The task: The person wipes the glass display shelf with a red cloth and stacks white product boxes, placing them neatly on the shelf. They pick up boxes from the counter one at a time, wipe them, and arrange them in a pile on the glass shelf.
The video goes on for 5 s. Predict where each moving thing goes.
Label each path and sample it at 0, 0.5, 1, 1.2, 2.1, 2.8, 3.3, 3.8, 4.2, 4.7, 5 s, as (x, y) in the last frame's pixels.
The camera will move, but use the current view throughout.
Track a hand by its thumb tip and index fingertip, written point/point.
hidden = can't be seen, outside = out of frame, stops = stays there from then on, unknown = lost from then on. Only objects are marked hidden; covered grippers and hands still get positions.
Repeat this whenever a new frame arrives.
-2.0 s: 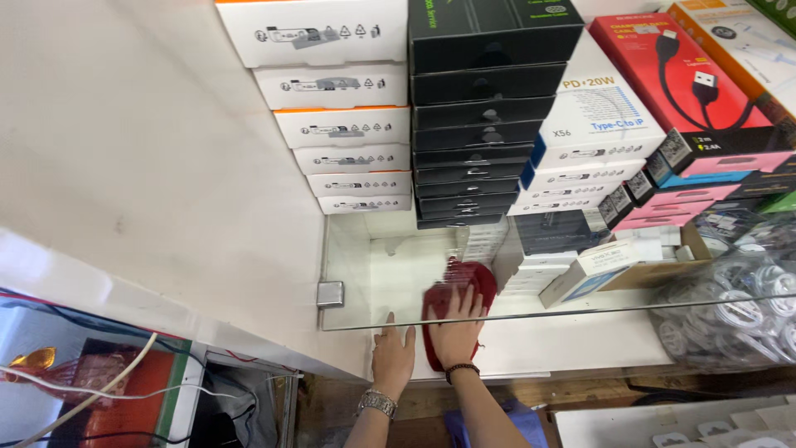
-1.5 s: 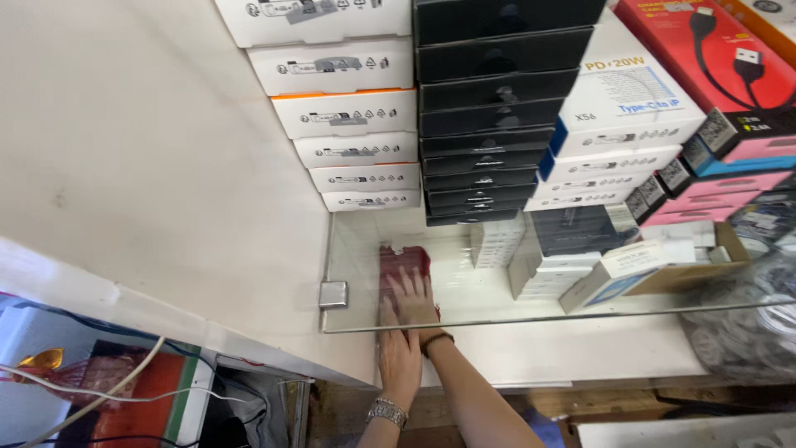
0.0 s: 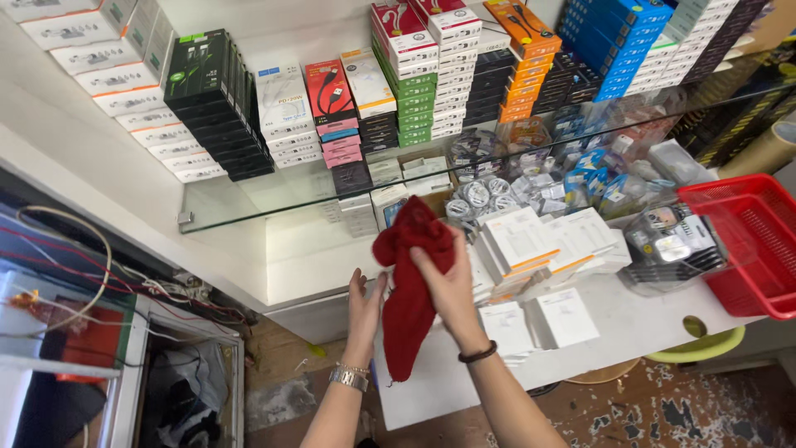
red cloth: (410, 276) (467, 303) (447, 280) (430, 265) (443, 266) (436, 280) (441, 245) (450, 248) (453, 254) (417, 268) (398, 287)
white box with black charger picture: hidden (393, 293) (430, 297) (433, 297) (443, 297) (413, 263) (333, 225) (306, 181) stops
white box with black charger picture: hidden hidden hidden hidden hidden hidden (394, 295) (394, 295) (394, 296) (384, 285) (365, 270)
left hand: (381, 279)/(357, 273) (381, 278)/(363, 289) (404, 263)/(398, 250) (414, 265)/(402, 241) (429, 270)/(418, 241) (395, 245)/(404, 237) (340, 230)/(322, 230) (305, 182)/(274, 177) (399, 288)/(374, 285) (381, 262)/(386, 252) (388, 271)/(378, 244)
right hand: (415, 249)/(430, 222) (484, 259)/(475, 243) (451, 222)/(458, 210) (443, 238)/(442, 217) (444, 254)/(432, 230) (421, 253)/(431, 214) (441, 206)/(448, 201) (456, 213)/(456, 206) (467, 223)/(457, 219) (416, 228)/(427, 210) (390, 242)/(390, 227)

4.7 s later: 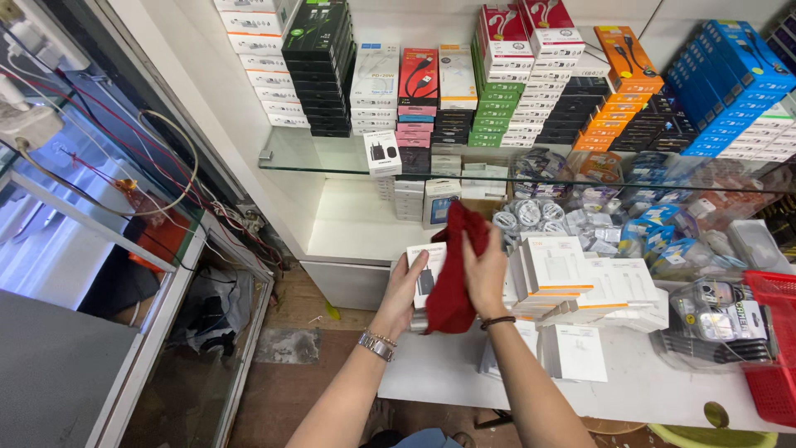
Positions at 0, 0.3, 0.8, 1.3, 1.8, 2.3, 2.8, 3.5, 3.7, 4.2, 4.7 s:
red cloth: (455, 268) (432, 280) (428, 266) (476, 258) (494, 259) (428, 287) (440, 268) (420, 277) (423, 246) (467, 249) (492, 262)
white box with black charger picture: (427, 271) (415, 253) (390, 213) (377, 131) (381, 141) stops
white box with black charger picture: hidden hidden hidden (428, 295) (428, 295) (425, 285) (422, 269) (392, 228) (393, 206) (377, 124) (382, 131)
left hand: (423, 251)/(430, 244) (428, 262)/(426, 235) (395, 216)/(392, 206) (380, 140)/(368, 141) (427, 279)/(403, 273) (401, 251)/(425, 250) (431, 270)/(425, 242) (397, 228)/(397, 217) (398, 229)/(389, 211) (368, 131)/(366, 130) (426, 290)/(403, 281)
right hand: (466, 231)/(482, 217) (438, 235)/(442, 222) (428, 240)/(436, 214) (480, 228)/(481, 219) (513, 228)/(502, 225) (421, 271)/(438, 246) (442, 244)/(447, 228) (422, 256)/(430, 236) (422, 231)/(429, 216) (477, 220)/(477, 211) (506, 232)/(501, 226)

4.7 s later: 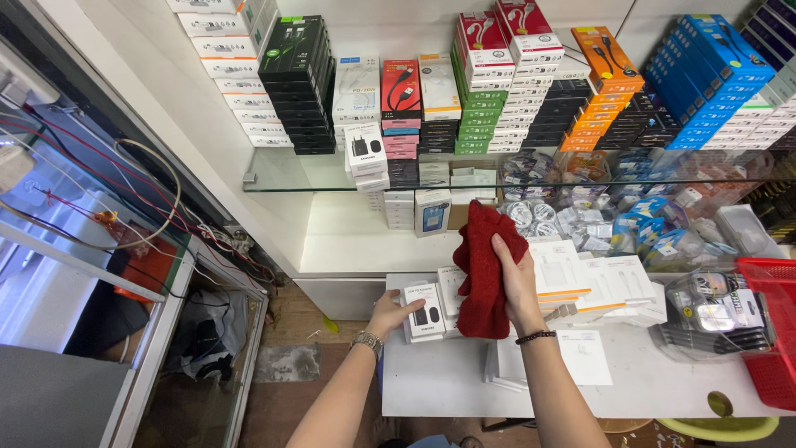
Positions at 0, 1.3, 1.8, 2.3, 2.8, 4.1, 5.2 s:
red cloth: (485, 269) (462, 259) (431, 262) (433, 248) (478, 254) (440, 254) (447, 241)
white box with black charger picture: (423, 311) (425, 283) (399, 262) (372, 158) (364, 146) stops
white box with black charger picture: hidden (421, 322) (421, 322) (421, 322) (421, 322) (422, 263) (488, 269)
left hand: (422, 299)/(398, 291) (424, 287)/(425, 257) (414, 256)/(407, 238) (371, 164)/(354, 152) (374, 225)/(355, 213) (434, 271)/(423, 245) (476, 284)/(487, 256)
right hand: (497, 238)/(492, 231) (469, 233)/(450, 233) (439, 241)/(421, 241) (437, 224)/(439, 218) (486, 229)/(484, 223) (440, 244)/(442, 228) (469, 229)/(447, 235)

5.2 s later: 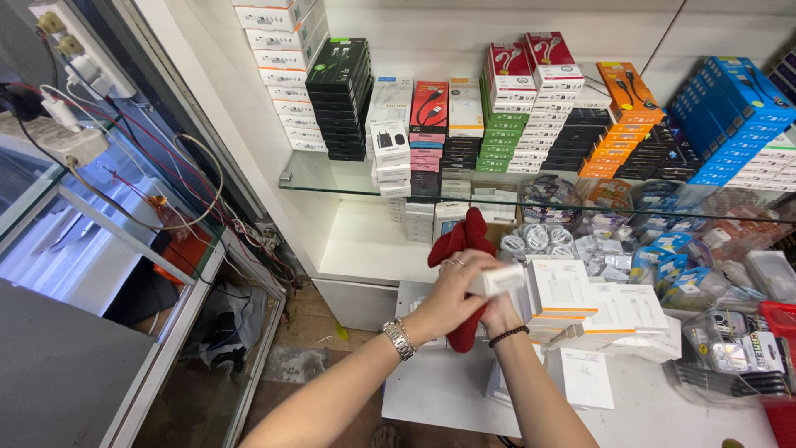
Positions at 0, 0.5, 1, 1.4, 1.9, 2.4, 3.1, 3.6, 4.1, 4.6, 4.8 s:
red cloth: (463, 255) (456, 260) (495, 260) (492, 277) (453, 288) (465, 281) (441, 280) (428, 261) (452, 260) (490, 271) (490, 277)
white box with black charger picture: (498, 280) (408, 199) (391, 127) stops
white box with black charger picture: hidden (431, 326) (431, 326) (431, 327) (419, 286) (430, 278) (410, 266) (368, 225) (355, 169) (360, 178) (360, 178)
left hand: (486, 296)/(499, 269) (415, 216)/(383, 193) (371, 142)/(352, 136) (440, 319)/(407, 315) (417, 282)/(414, 278) (443, 279)/(432, 263) (408, 248)/(402, 242) (375, 247)/(371, 241) (358, 188)/(345, 187) (439, 317)/(424, 318) (433, 318)/(412, 313)
right hand: (485, 245)/(464, 249) (474, 236)/(468, 229) (512, 236)/(506, 228) (503, 254)/(500, 245) (452, 278)/(460, 265) (465, 254)/(461, 244) (437, 265)/(430, 260) (430, 236)/(428, 251) (454, 239)/(454, 239) (496, 251)/(496, 247) (502, 257)/(501, 252)

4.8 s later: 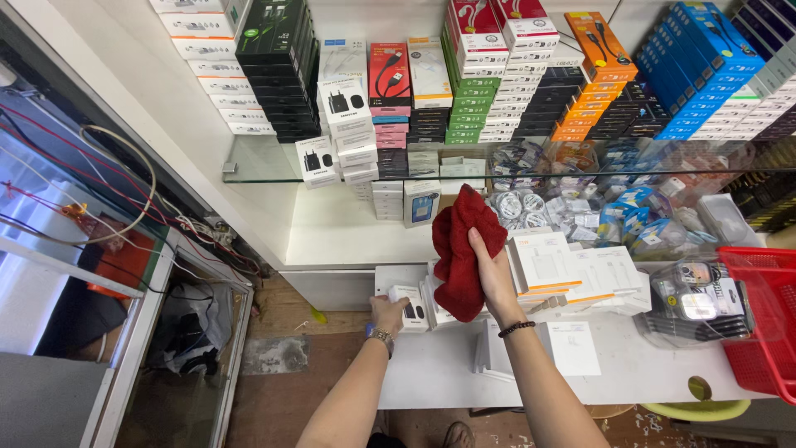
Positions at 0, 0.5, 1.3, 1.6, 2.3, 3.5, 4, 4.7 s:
red cloth: (464, 253) (401, 270) (405, 261) (411, 257) (478, 250) (425, 267) (417, 289) (480, 272)
white box with black charger picture: (409, 309) (380, 290) (378, 275) (346, 258) (306, 151) stops
white adapter box: hidden (448, 286) (448, 286) (448, 286) (448, 286) (399, 279) (374, 262) (393, 313)
left hand: (408, 296)/(387, 293) (375, 258)/(386, 253) (389, 280)/(385, 253) (354, 246)/(336, 229) (325, 207)/(294, 203) (416, 277)/(409, 256) (365, 249)/(366, 243) (446, 284)/(415, 274)
right hand: (475, 232)/(473, 225) (397, 256)/(410, 241) (401, 242)/(393, 236) (411, 236)/(411, 231) (495, 223)/(481, 224) (425, 251)/(425, 239) (414, 275)/(409, 266) (481, 258)/(478, 251)

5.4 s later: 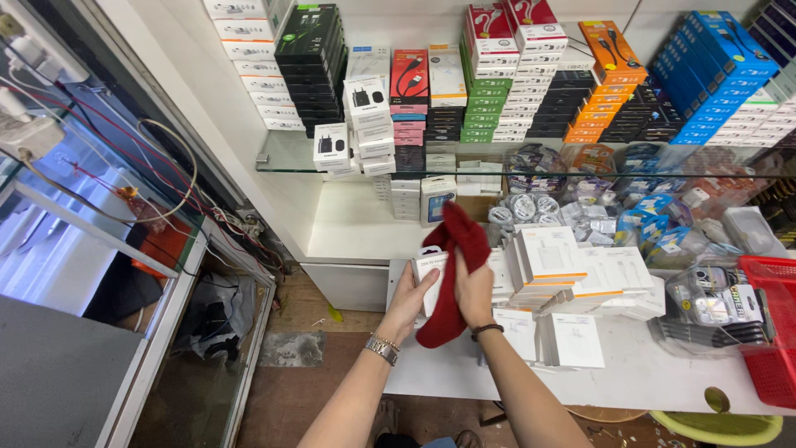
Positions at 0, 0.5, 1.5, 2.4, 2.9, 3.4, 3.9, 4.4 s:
red cloth: (453, 269) (449, 252) (495, 268) (418, 250) (433, 252) (446, 261) (490, 268) (489, 273)
white adapter box: (430, 279) (436, 260) (412, 312) (412, 312) (412, 312) (412, 312) hidden hidden
white adapter box: hidden hidden (457, 294) (434, 277) (419, 265) (422, 287) (414, 300) (402, 285)
left hand: (436, 271)/(430, 256) (440, 272)/(428, 249) (466, 313)/(448, 260) (407, 253)/(415, 245) (428, 274)/(422, 249) (422, 271)/(418, 262) (421, 288)/(398, 265) (446, 312)/(444, 251)
right hand: (458, 248)/(465, 238) (463, 237)/(449, 233) (492, 258)/(493, 259) (414, 275)/(429, 244) (439, 246)/(436, 235) (445, 253)/(443, 246) (486, 254)/(489, 246) (488, 257)/(485, 259)

